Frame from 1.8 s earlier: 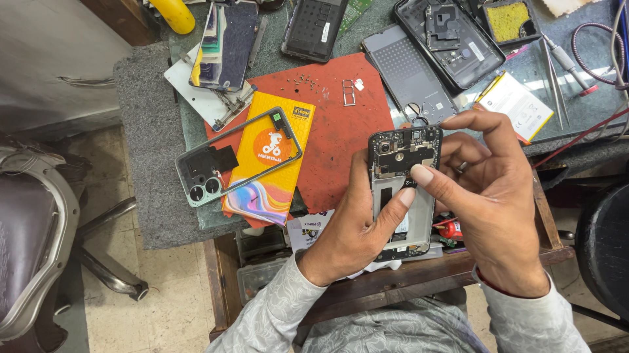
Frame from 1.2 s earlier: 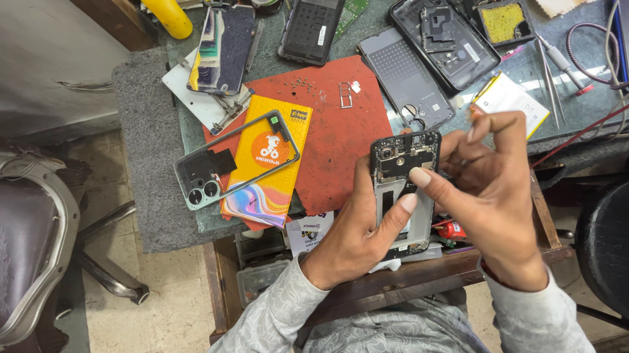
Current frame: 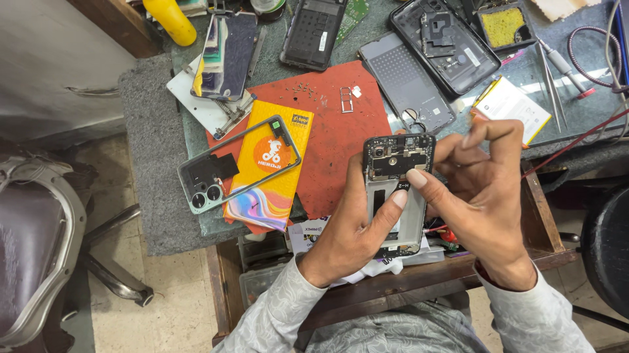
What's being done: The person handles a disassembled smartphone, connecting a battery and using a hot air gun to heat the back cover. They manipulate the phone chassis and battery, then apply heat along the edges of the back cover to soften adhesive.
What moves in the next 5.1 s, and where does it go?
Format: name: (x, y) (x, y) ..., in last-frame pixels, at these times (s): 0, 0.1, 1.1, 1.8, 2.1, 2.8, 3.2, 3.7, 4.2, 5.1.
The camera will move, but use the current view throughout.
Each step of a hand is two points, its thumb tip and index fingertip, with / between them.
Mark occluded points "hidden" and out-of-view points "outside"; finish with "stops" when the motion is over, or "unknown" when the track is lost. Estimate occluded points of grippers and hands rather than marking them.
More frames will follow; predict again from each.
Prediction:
disassembled smartphone: (397, 196) (403, 194) (428, 172) (393, 131) (351, 90) (395, 96) (426, 122) (435, 114) (377, 125) (427, 62)
left hand: (402, 196)/(390, 151) (409, 195)/(398, 150) (434, 178)/(416, 131) (407, 152)/(373, 89) (361, 105)/(322, 41) (407, 105)/(371, 54) (439, 133)/(402, 79) (449, 119)/(424, 82) (395, 113)/(375, 82) (444, 36)/(417, 19)
right hand: (415, 174)/(464, 145) (423, 173)/(470, 134) (475, 142)/(463, 105) (411, 127)/(407, 54) (367, 85)/(354, 18) (412, 87)/(402, 42) (431, 116)/(434, 79) (443, 105)/(457, 82) (405, 128)/(387, 80) outside

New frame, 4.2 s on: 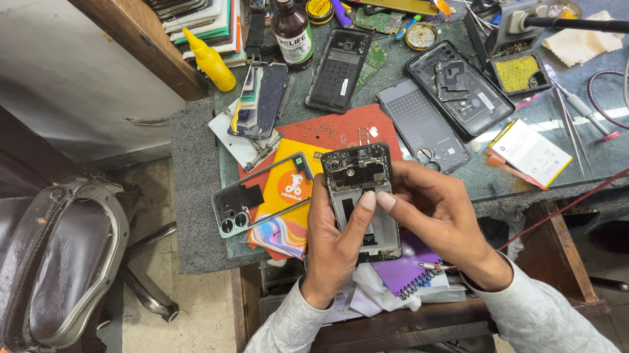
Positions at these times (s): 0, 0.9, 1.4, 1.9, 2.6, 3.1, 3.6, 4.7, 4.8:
disassembled smartphone: (362, 201) (386, 170) (276, 207) (265, 201) (241, 202) (249, 200) (259, 191) (261, 180) (266, 178)
phone battery with orange tab: (530, 153) (530, 153) (553, 142) (378, 217) (369, 206) (368, 210) (379, 210) stops
left hand: (369, 198)/(359, 174) (392, 159)/(382, 141) (192, 191)/(295, 158) (177, 199)/(271, 148) (176, 195)/(256, 148) (260, 210)/(253, 163) (267, 210)/(250, 166) (269, 198)/(248, 155) (277, 197)/(257, 155)
right hand: (383, 202)/(372, 168) (547, 118)/(540, 95) (551, 171)/(598, 129) (333, 265)/(339, 219) (293, 248)/(316, 208) (301, 220)/(326, 165) (284, 172)/(289, 145) (284, 163)/(287, 140) (285, 159)/(289, 137)

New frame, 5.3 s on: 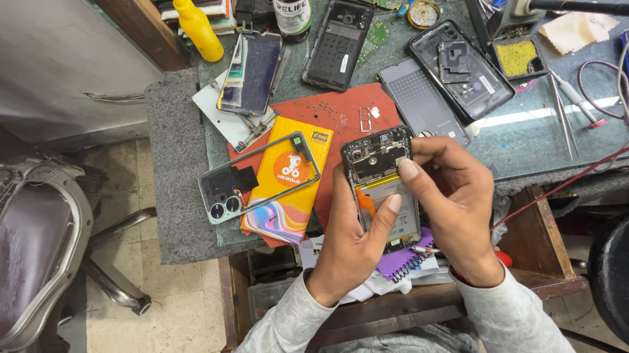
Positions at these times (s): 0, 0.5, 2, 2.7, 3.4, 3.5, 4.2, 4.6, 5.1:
disassembled smartphone: (383, 188) (359, 182) (446, 137) (456, 148) (459, 132) (437, 135) (441, 147) (441, 149) (435, 148)
phone battery with orange tab: (388, 208) (371, 197) hidden hidden hidden hidden hidden hidden hidden
left hand: (397, 200)/(378, 162) (368, 188)/(338, 131) (491, 184)/(416, 95) (474, 205)/(423, 120) (495, 199)/(424, 98) (483, 196)/(409, 94) (479, 216)/(402, 106) (480, 220)/(401, 107) (474, 220)/(397, 108)
right hand: (407, 167)/(407, 148) (411, 209)/(425, 168) (485, 167)/(477, 161) (509, 178)/(501, 172) (502, 171)/(503, 170) (480, 170)/(479, 166) (477, 185)/(489, 183) (478, 187)/(492, 188) (472, 188)/(484, 188)

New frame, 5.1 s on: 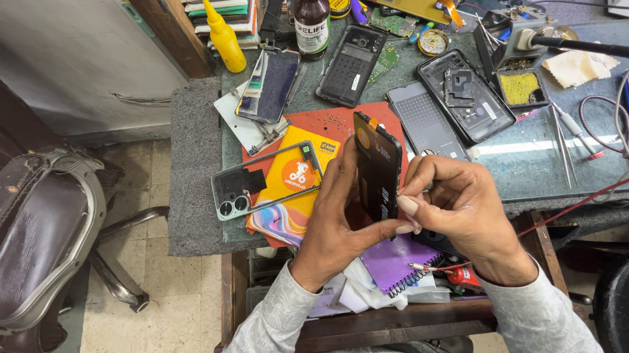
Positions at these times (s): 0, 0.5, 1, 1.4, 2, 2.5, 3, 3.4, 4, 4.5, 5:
disassembled smartphone: (377, 169) (345, 180) (339, 231) (317, 232) (318, 243) (320, 247) (346, 231) (372, 203) (361, 199) (311, 204) (325, 199)
red charging cable: (555, 216) (555, 216) (529, 257) (533, 282) (580, 317) (607, 334) (607, 306) (555, 257) stops
black smartphone: hidden (452, 252) (452, 252) (452, 252) (452, 252) (452, 252) (452, 252) (452, 252) (446, 265) (424, 316) (482, 311)
left hand: (405, 230)/(349, 135) (376, 229)/(329, 142) (369, 266)/(296, 188) (366, 275)/(296, 191) (321, 260)/(334, 185) (357, 277)/(331, 193) (368, 257)/(337, 194) (370, 229)/(344, 181) (360, 234)/(326, 180) (311, 240)/(279, 186) (327, 234)/(293, 184)
right hand: (406, 203)/(414, 204) (422, 223)/(421, 230) (403, 312)/(402, 301) (391, 335)/(390, 317) (377, 337)/(394, 340) (391, 329)/(406, 327) (405, 316)/(422, 304) (478, 327)/(489, 320) (454, 302)/(463, 250) outside/(411, 314) (553, 348)/(439, 292)

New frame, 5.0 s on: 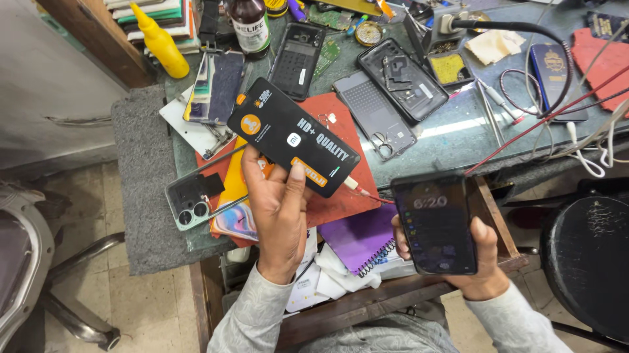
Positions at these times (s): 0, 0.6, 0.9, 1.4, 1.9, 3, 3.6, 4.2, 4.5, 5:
disassembled smartphone: (294, 138) (293, 136) (299, 136) (308, 130) (308, 121) (319, 70) (366, 78) (349, 79) (338, 92) (328, 97)
black smartphone: (435, 226) (426, 205) (429, 199) (429, 199) (429, 199) hidden hidden hidden hidden hidden
left hand: (299, 166)/(265, 131) (298, 167)/(262, 130) (303, 166)/(267, 128) (310, 157)/(274, 120) (311, 147)/(278, 112) (320, 88)/(293, 58) (332, 76)/(353, 63) (305, 66)/(365, 50) (295, 79)/(358, 63) (283, 89)/(349, 70)
right hand: (482, 224)/(400, 216) (418, 206)/(431, 193) (409, 289)/(398, 265) (489, 348)/(437, 334) (464, 282)/(418, 246) (364, 97)/(348, 68) (402, 100)/(385, 84) (386, 104)/(396, 74) (380, 109)/(381, 82) (401, 89)/(397, 82)

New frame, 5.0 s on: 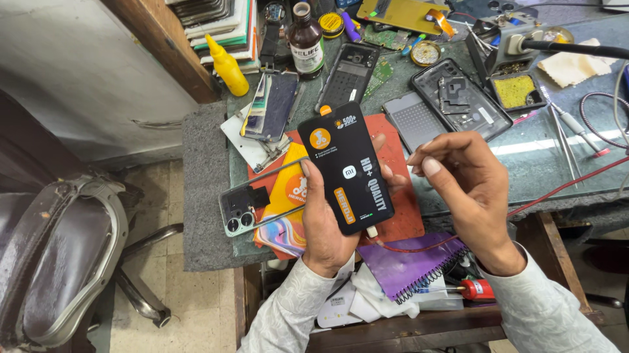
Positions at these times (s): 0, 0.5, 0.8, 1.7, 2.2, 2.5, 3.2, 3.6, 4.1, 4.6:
left hand: (297, 163)/(374, 137) (294, 163)/(369, 136) (297, 160)/(372, 135) (319, 153)/(379, 135) (306, 153)/(374, 133) (291, 153)/(370, 130) stops
right hand: (432, 164)/(429, 155) (412, 182)/(406, 168) (416, 175)/(409, 172) (435, 157)/(425, 145) (424, 169)/(413, 152) (430, 173)/(403, 163) (430, 170)/(399, 159) (430, 172)/(400, 162) (432, 171)/(398, 164) (432, 166)/(396, 164)

